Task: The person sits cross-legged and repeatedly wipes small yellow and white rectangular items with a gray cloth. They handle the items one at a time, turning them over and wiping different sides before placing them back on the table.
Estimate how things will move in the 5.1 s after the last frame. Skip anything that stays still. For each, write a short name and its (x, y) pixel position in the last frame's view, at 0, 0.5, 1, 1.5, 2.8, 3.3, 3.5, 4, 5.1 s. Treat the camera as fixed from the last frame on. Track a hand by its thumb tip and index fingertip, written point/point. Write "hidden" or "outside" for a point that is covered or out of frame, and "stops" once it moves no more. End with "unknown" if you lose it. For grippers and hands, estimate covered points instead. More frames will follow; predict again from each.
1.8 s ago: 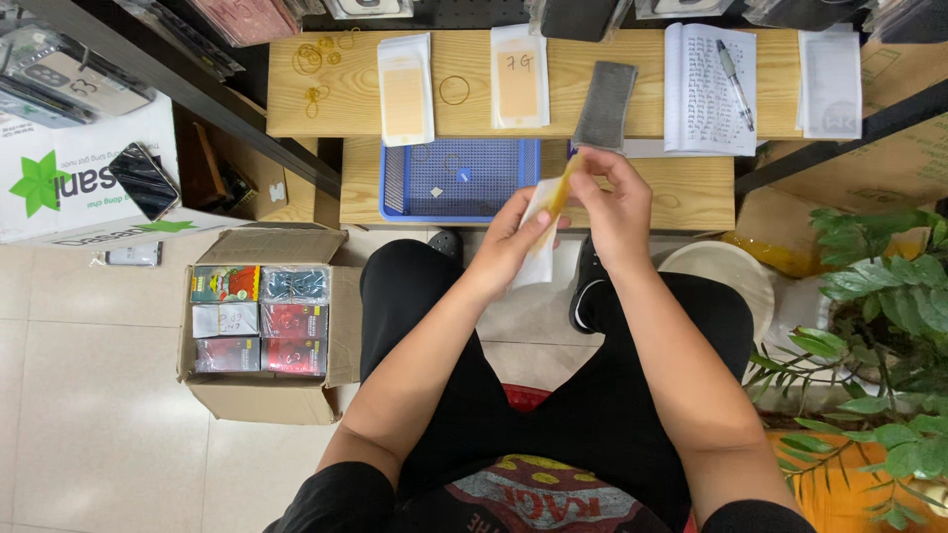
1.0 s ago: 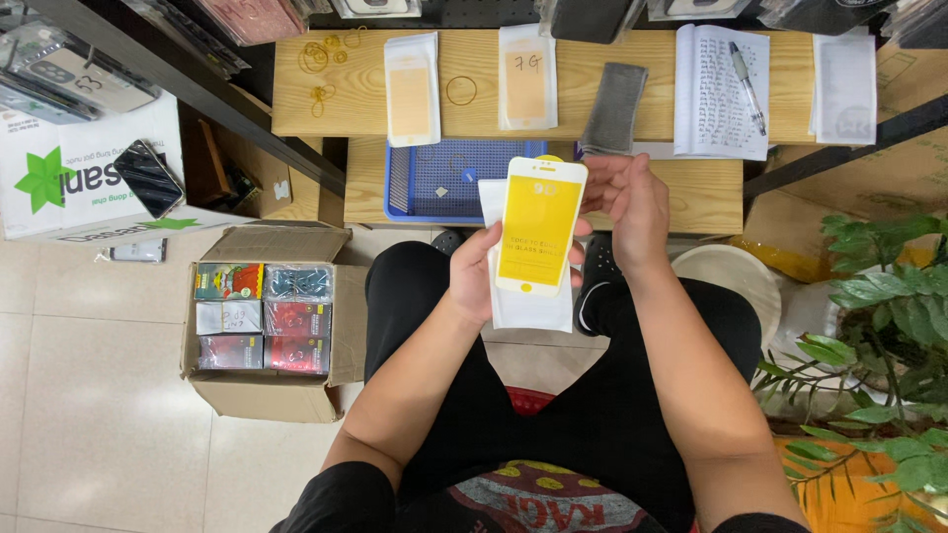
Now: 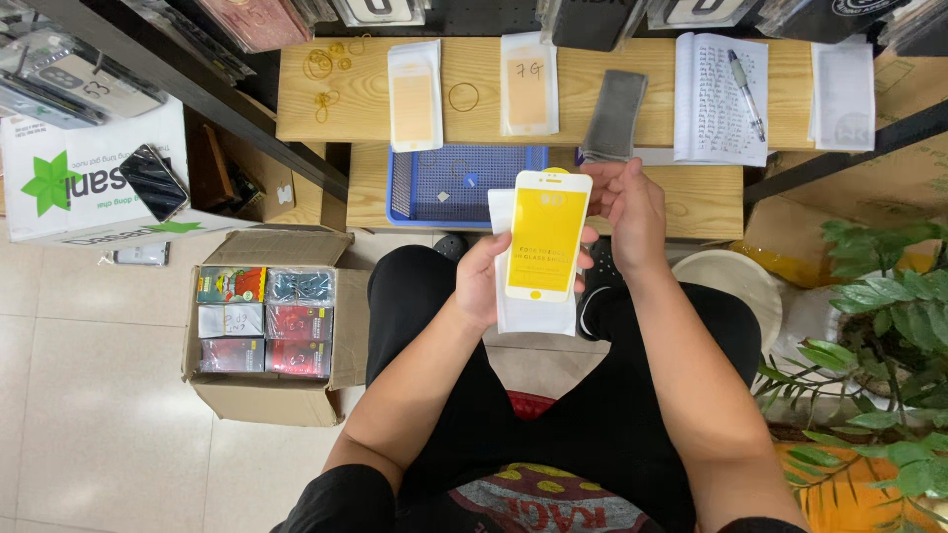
yellow and white screen protector: (545, 237) (545, 229) (576, 252) (631, 238) (652, 196) (614, 204) (575, 210) hidden hidden
white paper sleeve marked 7G: (527, 289) (526, 289) (548, 306) (519, 241) (541, 270) (565, 291) (567, 276) (543, 219) (542, 189)
left hand: (512, 221)/(576, 215) (513, 215)/(576, 211) (546, 231)/(610, 242) (518, 212)/(526, 227) (557, 258)/(546, 258) (581, 269)/(575, 267) (567, 246)/(567, 241) (534, 203)/(534, 195) (533, 194)/(502, 187)
right hand: (641, 161)/(586, 168) (631, 179)/(587, 157) (627, 229)/(586, 164) (703, 213)/(645, 156) (726, 157)/(681, 114) (672, 174)/(636, 130) (615, 200)/(579, 154) (573, 200)/(579, 205) (534, 195)/(580, 192)

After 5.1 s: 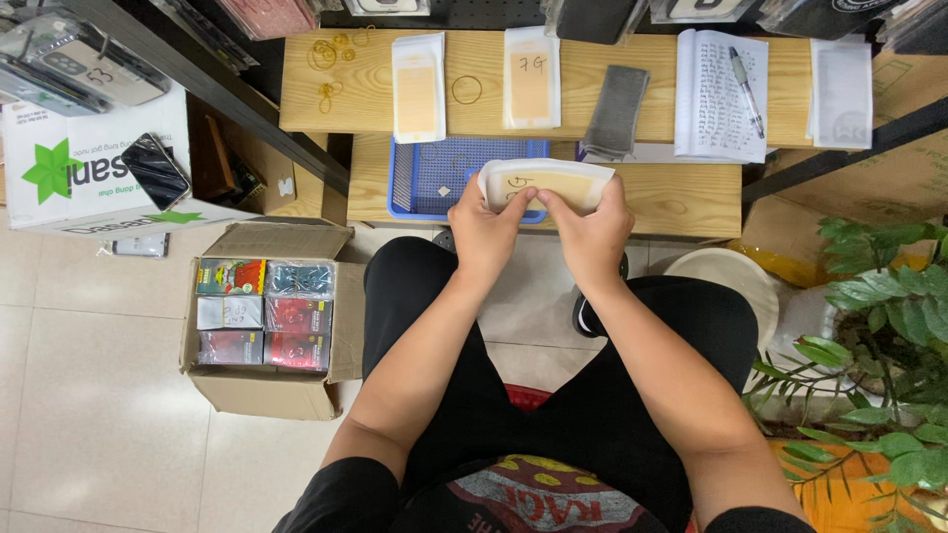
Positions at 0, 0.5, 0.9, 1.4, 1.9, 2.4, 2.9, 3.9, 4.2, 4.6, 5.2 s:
white paper sleeve marked 7G: (545, 185) (536, 177) (518, 174) (537, 194) (546, 191) (527, 194) (539, 176) (534, 77) (524, 79) (532, 61) (532, 61)
white paper sleeve: (418, 89) (418, 89) (418, 89) (418, 89) (418, 89) (418, 89) (418, 89) (418, 89) (418, 89) (419, 93) (524, 135)
left hand: (536, 190)/(506, 183) (507, 178)/(506, 175) (493, 175)/(454, 131) (528, 194)/(507, 185) (532, 193)/(514, 181) (505, 184)/(500, 166) (474, 176)/(471, 158) (417, 135)/(404, 133) (420, 139)/(399, 157) (418, 131)/(414, 150) (505, 177)/(501, 182)
right hand: (538, 191)/(583, 189) (565, 179)/(572, 167) (530, 222)/(558, 152) (563, 187)/(569, 178) (543, 189)/(584, 194) (567, 187)/(562, 183) (592, 167)/(584, 163) (552, 105)/(545, 90) (524, 133)/(531, 113) (524, 136)/(534, 128) (505, 164)/(507, 170)

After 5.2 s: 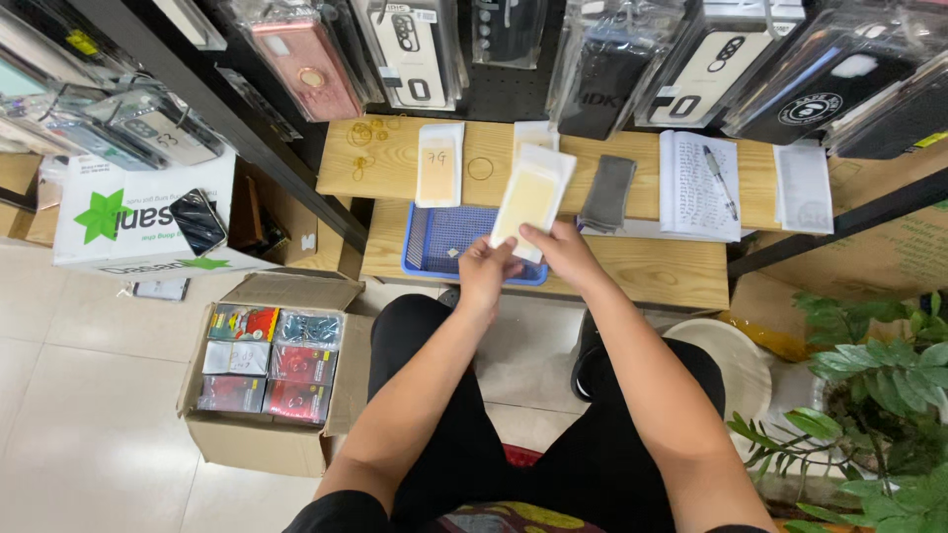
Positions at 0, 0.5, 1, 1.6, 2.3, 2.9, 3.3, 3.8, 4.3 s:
white paper sleeve: (532, 203) (575, 197) (572, 187) (546, 178) (593, 213) (600, 246) (591, 265) (584, 258) (567, 239)
yellow and white screen protector: hidden hidden hidden hidden (609, 194) (641, 213) (640, 207) (596, 229) (574, 211)
left hand: (513, 238)/(510, 243) (568, 191)/(572, 196) (566, 190)/(567, 195) (548, 155)/(570, 158) (599, 224)/(617, 222) (606, 253)/(628, 255) (588, 223)/(609, 236) (580, 191)/(632, 222) (552, 186)/(598, 205)
right hand: (515, 226)/(515, 232) (560, 231)/(553, 244) (561, 229)/(567, 221) (541, 243)/(538, 247) (640, 210)/(609, 173) (709, 182)/(673, 149) (707, 168)/(673, 142) (641, 183)/(606, 166) (600, 215)/(606, 154)

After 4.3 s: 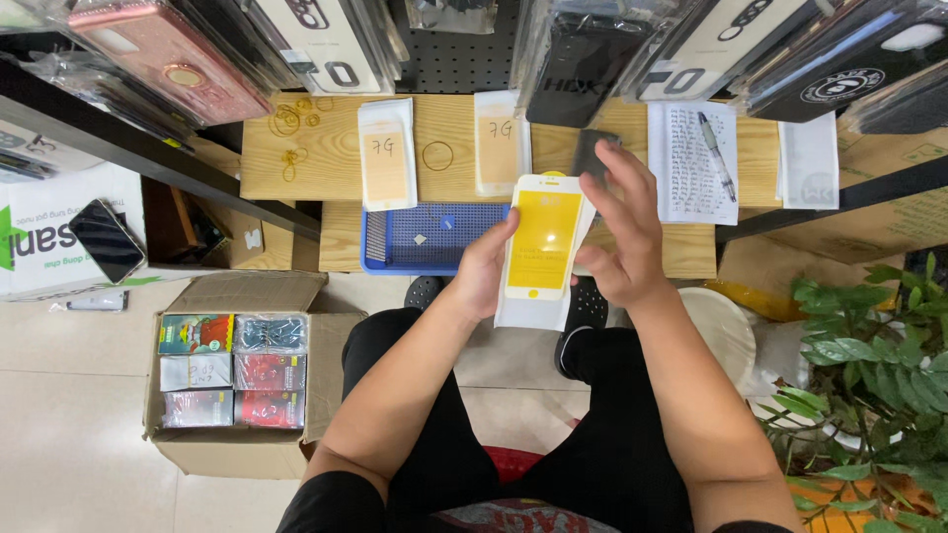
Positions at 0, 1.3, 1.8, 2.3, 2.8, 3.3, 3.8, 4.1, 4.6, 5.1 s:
white paper sleeve: (536, 289) (500, 283) (524, 311) (528, 310) (523, 304) (481, 275) (483, 270) (502, 286) (524, 296) (526, 298)
yellow and white screen protector: (544, 237) (501, 216) (545, 258) (541, 253) (538, 243) (479, 200) (464, 198) (495, 214) (539, 233) (535, 235)
left hand: (515, 210)/(572, 224) (460, 171)/(522, 163) (523, 207)/(580, 203) (524, 206)/(567, 211) (510, 193)/(569, 203) (435, 164)/(474, 128) (422, 158)/(463, 123) (458, 171)/(519, 166) (512, 189)/(552, 196) (504, 192)/(531, 194)
right hand: (575, 260)/(579, 177) (503, 326)/(475, 280) (560, 264)/(552, 196) (561, 249)/(562, 178) (535, 268)/(528, 202) (486, 332)/(459, 281) (527, 314)/(503, 261) (544, 296)/(524, 231) (565, 249)/(568, 186) (559, 249)/(569, 179)

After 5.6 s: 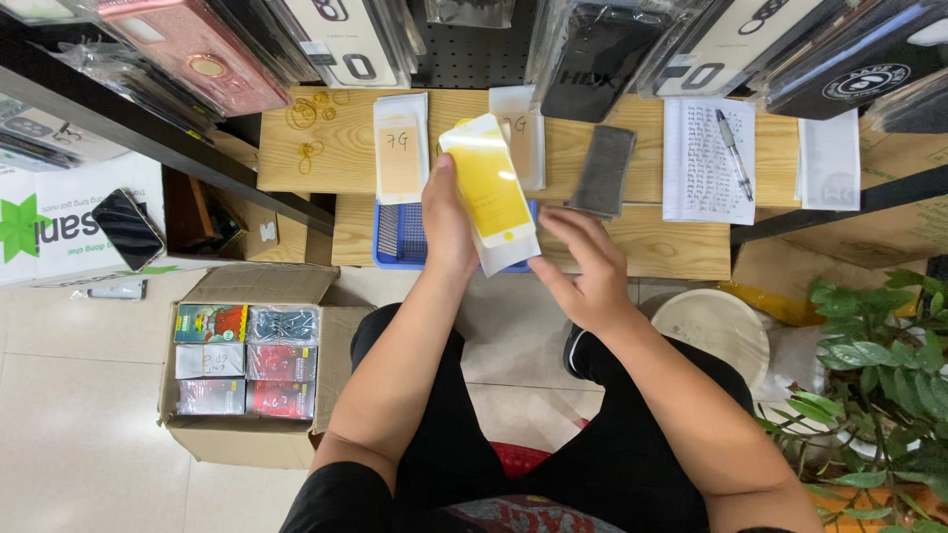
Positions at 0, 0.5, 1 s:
white paper sleeve: (507, 247) (529, 239) (523, 217)
yellow and white screen protector: (487, 181) (543, 205) (627, 184)
left hand: (446, 159)/(467, 156) (530, 185)/(538, 152) (507, 190)/(520, 173)
right hand: (531, 258)/(542, 216) (526, 252)/(579, 177) (642, 218)/(638, 146)

